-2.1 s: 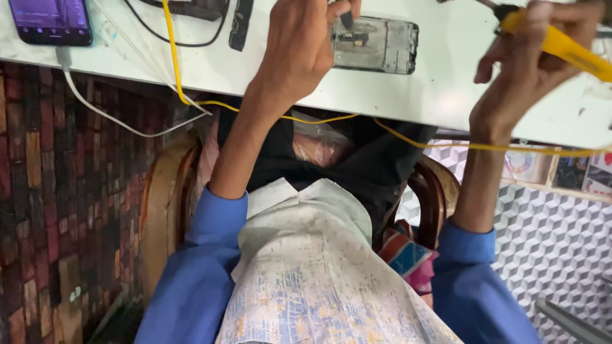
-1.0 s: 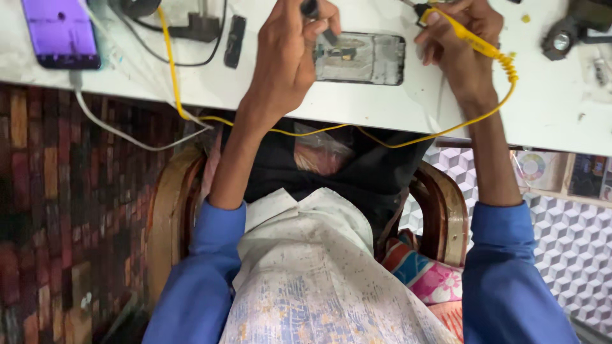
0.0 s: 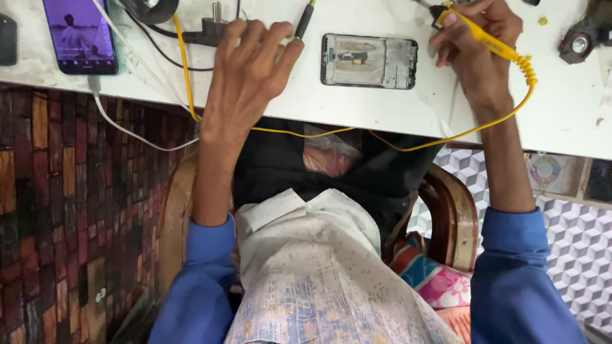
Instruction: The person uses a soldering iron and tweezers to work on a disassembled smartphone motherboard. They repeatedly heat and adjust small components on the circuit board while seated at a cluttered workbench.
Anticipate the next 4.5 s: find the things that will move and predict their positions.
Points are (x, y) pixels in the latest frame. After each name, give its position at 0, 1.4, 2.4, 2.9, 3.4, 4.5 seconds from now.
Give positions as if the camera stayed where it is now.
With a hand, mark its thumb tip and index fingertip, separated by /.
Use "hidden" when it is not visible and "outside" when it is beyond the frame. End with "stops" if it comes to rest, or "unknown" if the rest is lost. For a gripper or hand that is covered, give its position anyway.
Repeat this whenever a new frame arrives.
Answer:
yellow soldering iron: (461, 25) (478, 83) (461, 76) (450, 77) (521, 73) (519, 80)
black and green precision screwdriver: (304, 21) (286, 2) stops
left hand: (277, 52)/(286, 45) (310, 62)/(309, 38) (300, 62)/(312, 36) (296, 66)/(306, 44) (159, 86)/(99, 74) (157, 96)/(29, 73)
right hand: (454, 12)/(459, 19) (499, 68)/(483, 76) (472, 61)/(463, 66) (456, 64)/(453, 73) (545, 63)/(525, 71) (543, 75)/(524, 84)

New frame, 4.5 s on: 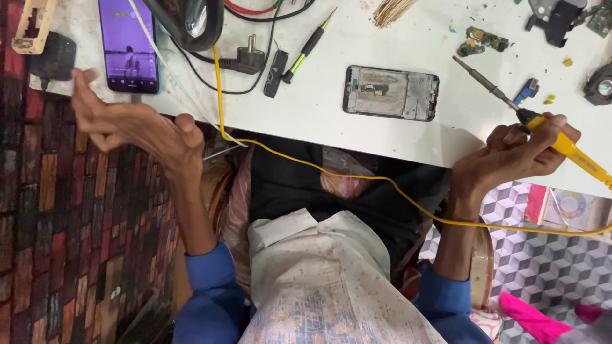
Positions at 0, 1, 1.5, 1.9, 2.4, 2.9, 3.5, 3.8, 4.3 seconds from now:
yellow soldering iron: (538, 125) (535, 116) (532, 118) (540, 120) (530, 113) (542, 118) (532, 122) (538, 127) (539, 124)
black and green precision screwdriver: (310, 44) (310, 44) (310, 44) (310, 56) (366, 55) (336, 90) (232, 104) (157, 115) (236, 100)
left hand: (188, 120)/(81, 98) (286, 62)/(257, 30) (317, 61)/(296, 46) (316, 68)/(304, 63) (365, 55)/(371, 52) (324, 95)/(321, 86) (109, 16)/outside (159, 138)/(167, 97) (246, 103)/(241, 84)
right hand: (563, 122)/(543, 129) (564, 112)/(540, 115) (561, 117)/(540, 119) (567, 124)/(545, 123) (562, 108)/(537, 113) (568, 126)/(551, 113) (558, 127)/(533, 126) (564, 134)/(539, 129) (564, 132)/(544, 126)

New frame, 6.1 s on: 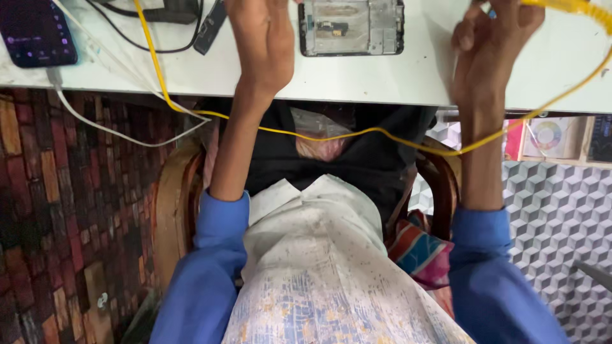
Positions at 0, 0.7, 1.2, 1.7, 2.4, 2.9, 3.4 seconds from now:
yellow soldering iron: (540, 3) outside outside outside outside outside (524, 1)
black and green precision screwdriver: hidden outside outside outside outside outside (331, 1)
left hand: outside/(290, 1) outside outside outside outside outside outside
right hand: outside/(492, 4) outside outside outside outside outside (526, 4)/outside

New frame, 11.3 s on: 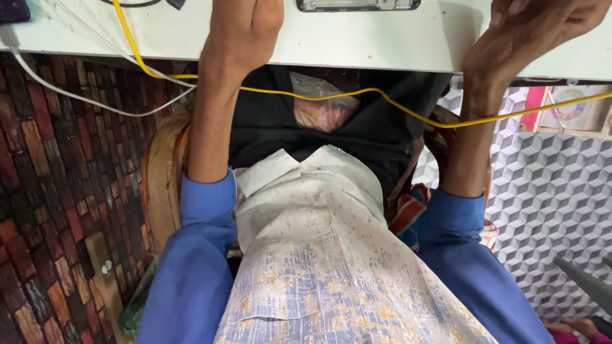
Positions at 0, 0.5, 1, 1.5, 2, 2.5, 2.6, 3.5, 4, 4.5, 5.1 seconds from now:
yellow soldering iron: hidden outside outside outside outside outside outside (500, 8) (501, 12) (503, 8) (510, 13)
black and green precision screwdriver: hidden hidden outside outside (305, 194) (426, 244) (346, 174) outside outside outside outside
right hand: outside outside outside outside outside outside outside outside/(507, 2) outside/(511, 10) outside/(507, 1) outside/(514, 8)

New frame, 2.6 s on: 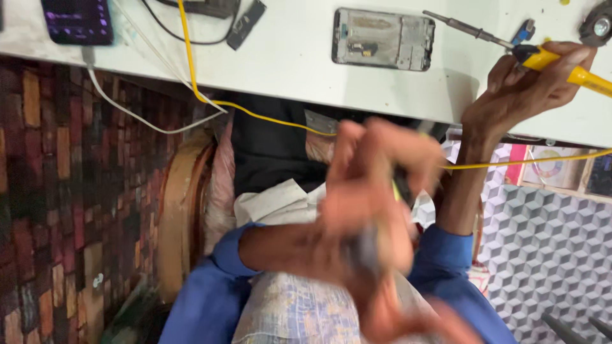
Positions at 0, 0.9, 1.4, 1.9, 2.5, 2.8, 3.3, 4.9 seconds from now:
yellow soldering iron: (543, 60) (492, 80) (492, 84) (494, 80) (500, 85) (488, 81) (482, 81) (486, 81)
black and green precision screwdriver: (387, 196) (357, 16) (352, 21) (349, 20) (340, 20) (341, 22) (346, 28) hidden
left hand: (413, 289)/(403, 218) (363, 10)/(365, 22) (356, 15)/(363, 18) (351, 12)/(362, 21) (336, 13)/(355, 17) (340, 19)/(360, 22) (346, 20)/(361, 25) unknown
right hand: (579, 67)/(546, 57) (531, 69)/(497, 76) (533, 74)/(500, 82) (532, 67)/(497, 76) (542, 78)/(503, 82) (531, 72)/(493, 78) (521, 70)/(485, 78) (529, 69)/(490, 76)

